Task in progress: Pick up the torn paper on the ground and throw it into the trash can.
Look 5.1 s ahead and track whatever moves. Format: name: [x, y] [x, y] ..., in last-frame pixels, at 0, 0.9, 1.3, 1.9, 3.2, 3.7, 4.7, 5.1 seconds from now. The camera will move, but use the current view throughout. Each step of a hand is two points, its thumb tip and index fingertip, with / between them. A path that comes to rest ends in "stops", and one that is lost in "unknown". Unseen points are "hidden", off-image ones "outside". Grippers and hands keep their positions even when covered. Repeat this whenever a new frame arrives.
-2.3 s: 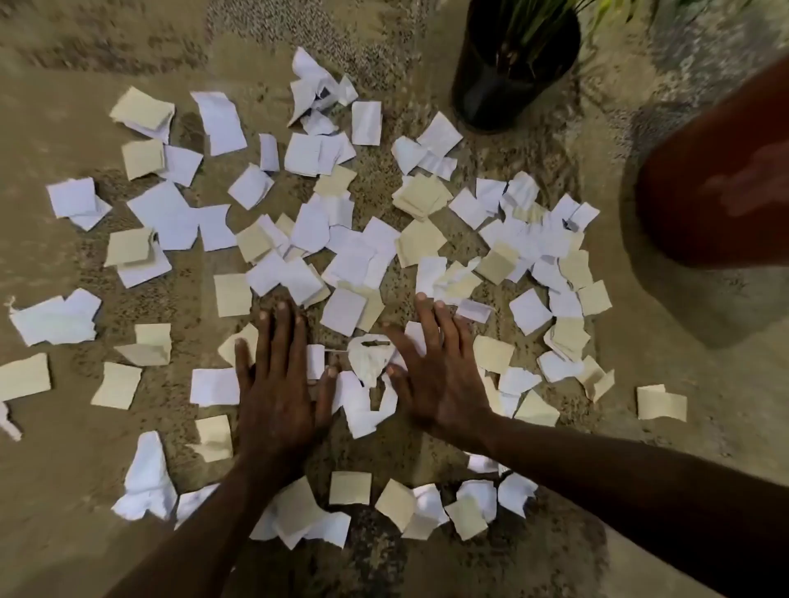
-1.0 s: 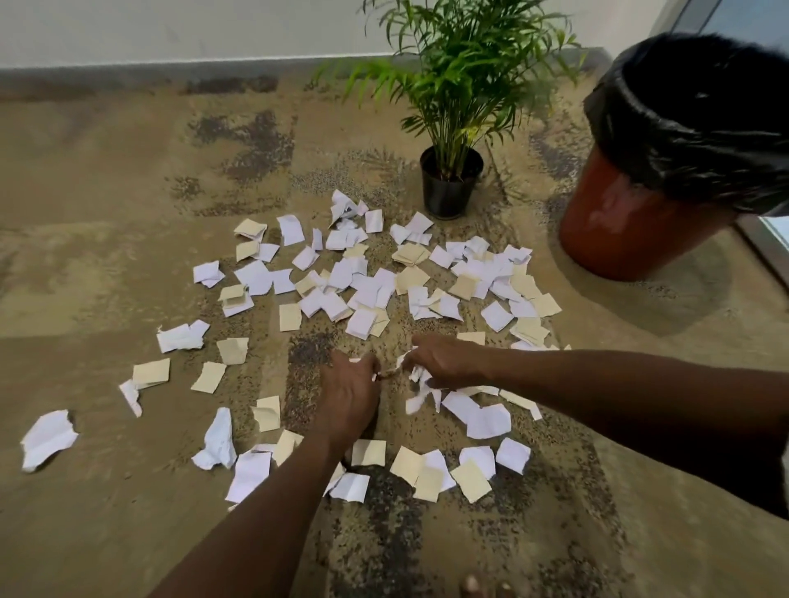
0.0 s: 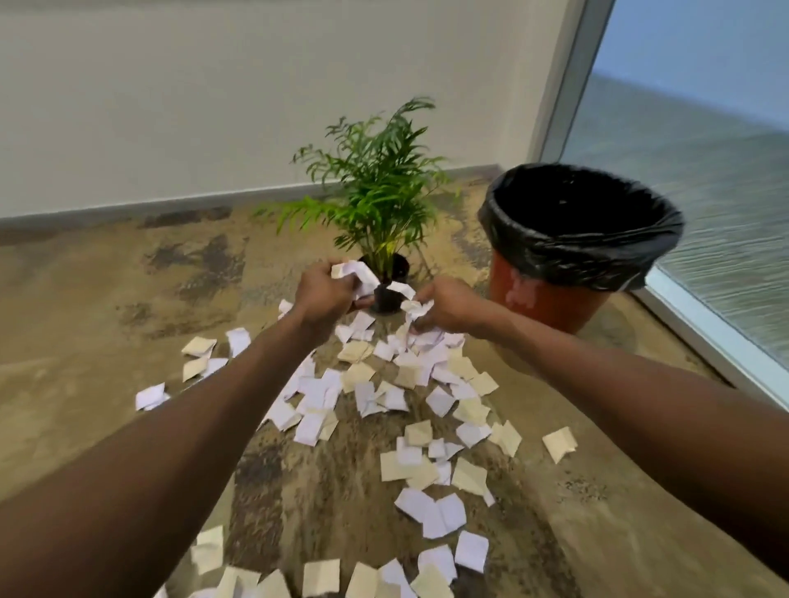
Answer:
bunch of torn paper scraps: [354, 275] [535, 214] hidden hidden hidden hidden hidden hidden
bunch of torn paper scraps: [411, 303] [579, 223] hidden hidden hidden hidden hidden hidden
bunch of white and cream paper scraps: [432, 466] [432, 466] [432, 466] [443, 463] [450, 445] [497, 415] [560, 188] [564, 214]
left hand: [358, 280]/[353, 273] [562, 176]/[545, 163] [495, 233]/[500, 218] [464, 473]/[410, 407] [437, 465]/[427, 438] [395, 429]/[406, 409] [534, 195]/[531, 177] [562, 168]/[567, 178]
right hand: [411, 329]/[418, 310] [587, 214]/[581, 186] [555, 185]/[544, 193] [536, 414]/[556, 401] [479, 451]/[474, 437] [494, 413]/[482, 404] [570, 181]/[581, 162] [592, 177]/[590, 176]

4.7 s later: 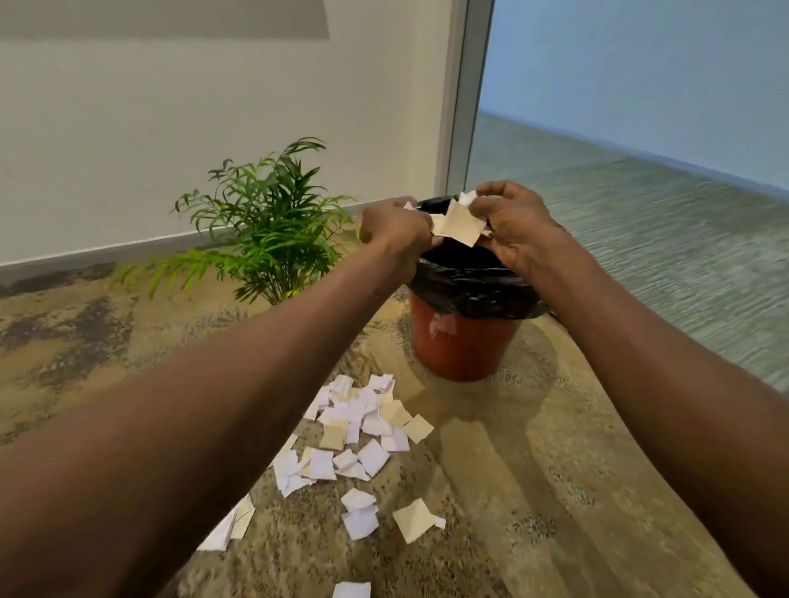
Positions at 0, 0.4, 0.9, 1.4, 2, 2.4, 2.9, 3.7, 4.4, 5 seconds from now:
bunch of white and cream paper scraps: [456, 222] [466, 247] hidden hidden hidden hidden hidden hidden hidden hidden
bunch of white and cream paper scraps: outside outside outside outside outside outside outside [302, 595] [282, 473] [373, 235]
small bunch of paper scraps: [417, 520] [417, 520] [417, 520] [417, 520] [397, 579] outside outside [401, 589] [357, 489] [432, 262]
left hand: [432, 231]/[426, 213] [456, 202]/[461, 212] [390, 257]/[407, 251] [352, 447]/[366, 441] outside/[372, 562] outside outside/[348, 584] outside/[307, 595] [312, 468]/[293, 477] [403, 236]/[392, 242]
right hand: [466, 214]/[472, 195] [486, 208]/[485, 207] [457, 214]/[443, 213] [407, 464]/[393, 451] [400, 597]/[397, 558] outside/[372, 577] outside [394, 595]/[383, 593] [348, 494]/[345, 487] [422, 241]/[421, 235]

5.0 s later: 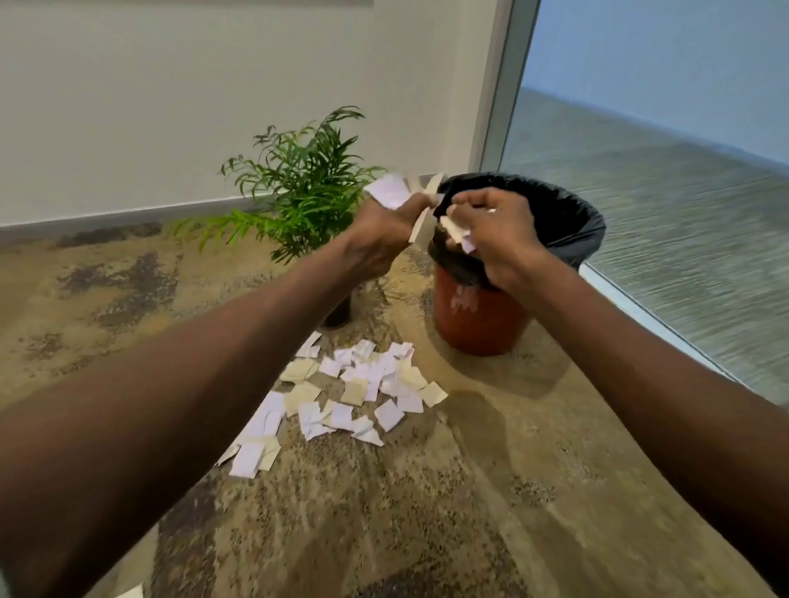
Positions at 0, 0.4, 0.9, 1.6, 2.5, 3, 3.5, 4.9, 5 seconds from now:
bunch of white and cream paper scraps: [404, 201] [493, 187] hidden hidden hidden hidden hidden hidden hidden
small bunch of paper scraps: [459, 232] [512, 207] hidden hidden hidden hidden hidden hidden hidden
bunch of cream and white paper scraps: outside outside outside outside outside outside outside [200, 549] [200, 548]
left hand: [433, 205]/[422, 210] [480, 173]/[481, 165] [483, 152]/[472, 178] [280, 384]/[283, 389] outside outside outside [171, 594]/[152, 592] [176, 576]/[156, 580]
right hand: [451, 211]/[451, 205] [524, 192]/[509, 183] [521, 181]/[520, 184] [358, 324]/[349, 334] outside outside outside [269, 507]/[267, 503] [268, 506]/[268, 502]

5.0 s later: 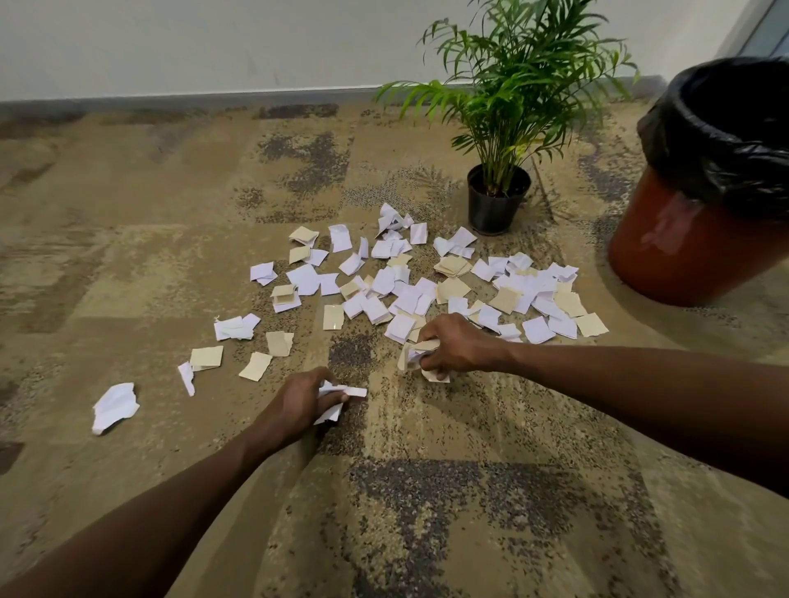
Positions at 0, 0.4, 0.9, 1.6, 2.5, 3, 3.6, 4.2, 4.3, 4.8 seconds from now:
bunch of white paper scraps: [337, 398] [390, 312] [576, 137] [788, 128] hidden hidden hidden hidden hidden hidden
bunch of cream and white paper scraps: [423, 359] [456, 294] [646, 142] outside hidden hidden hidden hidden hidden hidden
bunch of torn paper scraps: [237, 345] [237, 345] [237, 345] [237, 345] [237, 345] [237, 345] [218, 354] [277, 319] [278, 315] [276, 306]
bunch of torn paper scraps: [370, 300] [370, 300] [370, 300] [370, 300] [370, 300] [370, 300] [370, 300] [352, 308] [350, 309] [352, 315]
left hand: [343, 392]/[329, 390] [405, 296]/[391, 297] [578, 118]/[571, 144] outside [445, 231]/[461, 241] [213, 348]/[202, 341] [209, 347]/[196, 348] [299, 326]/[286, 317] [296, 324]/[286, 319] [282, 308]/[260, 295]
right hand: [422, 367]/[426, 363] [449, 302]/[457, 299] [627, 153]/[634, 155] outside [485, 166]/[473, 176] [349, 297]/[353, 301] [341, 319]/[340, 319] [336, 334]/[338, 288] [333, 332]/[338, 297] [345, 325]/[350, 310]

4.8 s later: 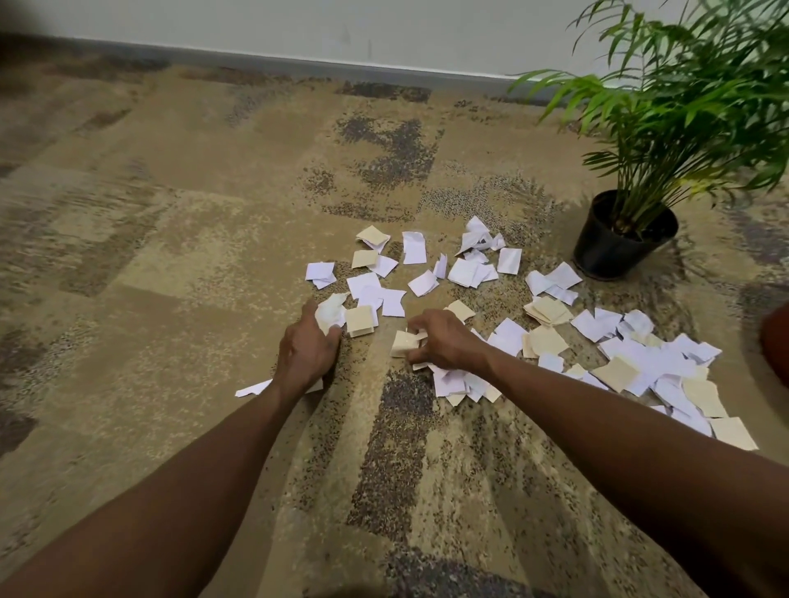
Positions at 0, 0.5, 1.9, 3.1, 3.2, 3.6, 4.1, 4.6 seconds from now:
bunch of torn paper scraps: [329, 317] [326, 312] outside hidden hidden hidden hidden hidden
bunch of torn paper scraps: [412, 343] [438, 328] outside hidden hidden hidden hidden hidden
left hand: [336, 323]/[313, 301] [323, 317]/[312, 312] outside outside outside [490, 360]/[501, 370] [292, 396]/[278, 370] [301, 333]/[313, 339]
right hand: [407, 360]/[414, 341] [427, 343]/[437, 331] outside outside outside [586, 323]/[571, 337] [471, 380]/[465, 359] [483, 405]/[454, 329]

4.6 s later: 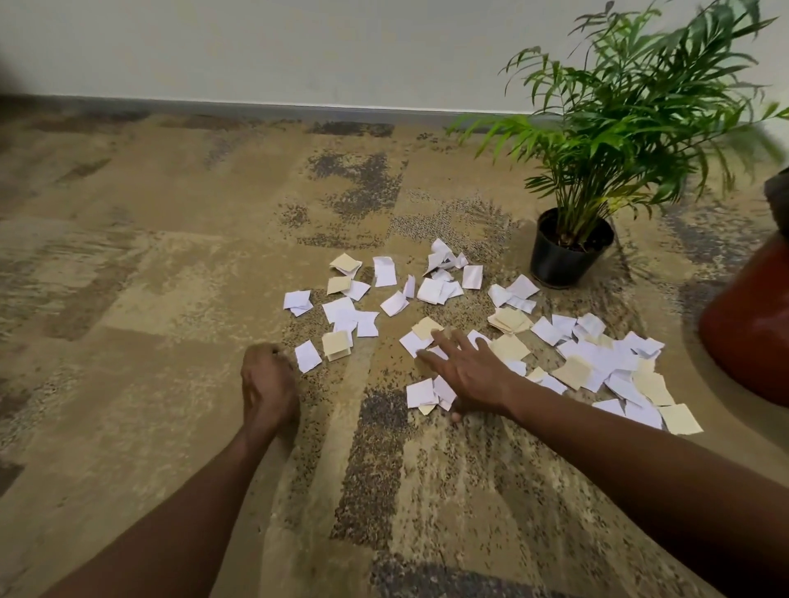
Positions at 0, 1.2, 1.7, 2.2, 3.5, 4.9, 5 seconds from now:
bunch of torn paper scraps: [341, 312] [360, 350] [378, 349] [431, 337] outside hidden hidden
bunch of white and cream paper scraps: [434, 382] [426, 383] [462, 395] [516, 338] outside hidden hidden
left hand: [279, 359]/[291, 364] [379, 355]/[367, 346] [385, 341]/[382, 343] [438, 310]/[434, 298] outside [500, 407]/[443, 344] [510, 408]/[448, 342]
right hand: [455, 413]/[423, 344] [435, 417]/[401, 366] [462, 399]/[466, 397] [522, 353]/[522, 333] outside [640, 391]/[663, 350] [620, 389]/[659, 344]

